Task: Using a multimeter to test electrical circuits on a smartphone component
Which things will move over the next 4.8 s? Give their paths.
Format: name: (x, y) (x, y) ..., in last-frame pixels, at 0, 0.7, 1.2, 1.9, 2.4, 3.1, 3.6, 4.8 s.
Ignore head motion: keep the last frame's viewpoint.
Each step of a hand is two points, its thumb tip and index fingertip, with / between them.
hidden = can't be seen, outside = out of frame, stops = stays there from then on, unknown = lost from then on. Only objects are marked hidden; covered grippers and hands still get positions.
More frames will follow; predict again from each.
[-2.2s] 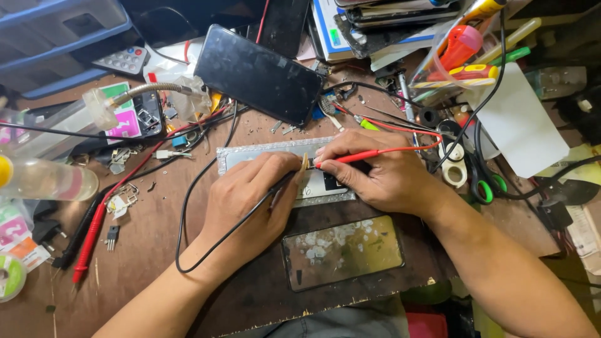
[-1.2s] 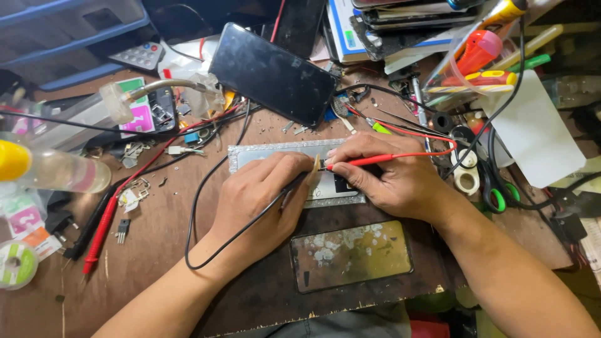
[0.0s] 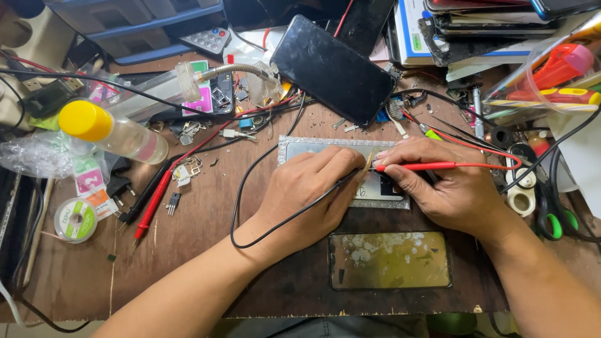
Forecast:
red multimeter probe: (418, 166) (418, 166) (417, 166) (465, 151) (451, 161) (440, 157) stops
right hand: (390, 171)/(380, 164) (390, 170)/(382, 165) (391, 170)/(383, 164) (438, 145)/(433, 145) (422, 162)/(414, 164) (411, 160)/(405, 153) stops

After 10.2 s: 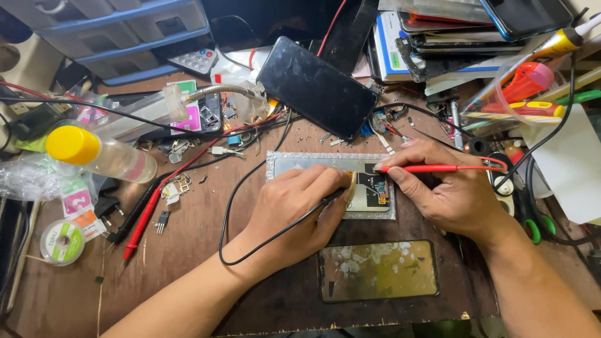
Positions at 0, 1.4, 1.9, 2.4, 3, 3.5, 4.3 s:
black multimeter probe: (333, 195) (333, 197) (332, 197) (357, 200) (350, 191) stops
left hand: (347, 190)/(343, 190) (348, 190)/(344, 190) (348, 190)/(346, 189) (374, 193)/(375, 184) (362, 185)/(363, 182) (363, 184)/(361, 183) (366, 185)/(362, 188)

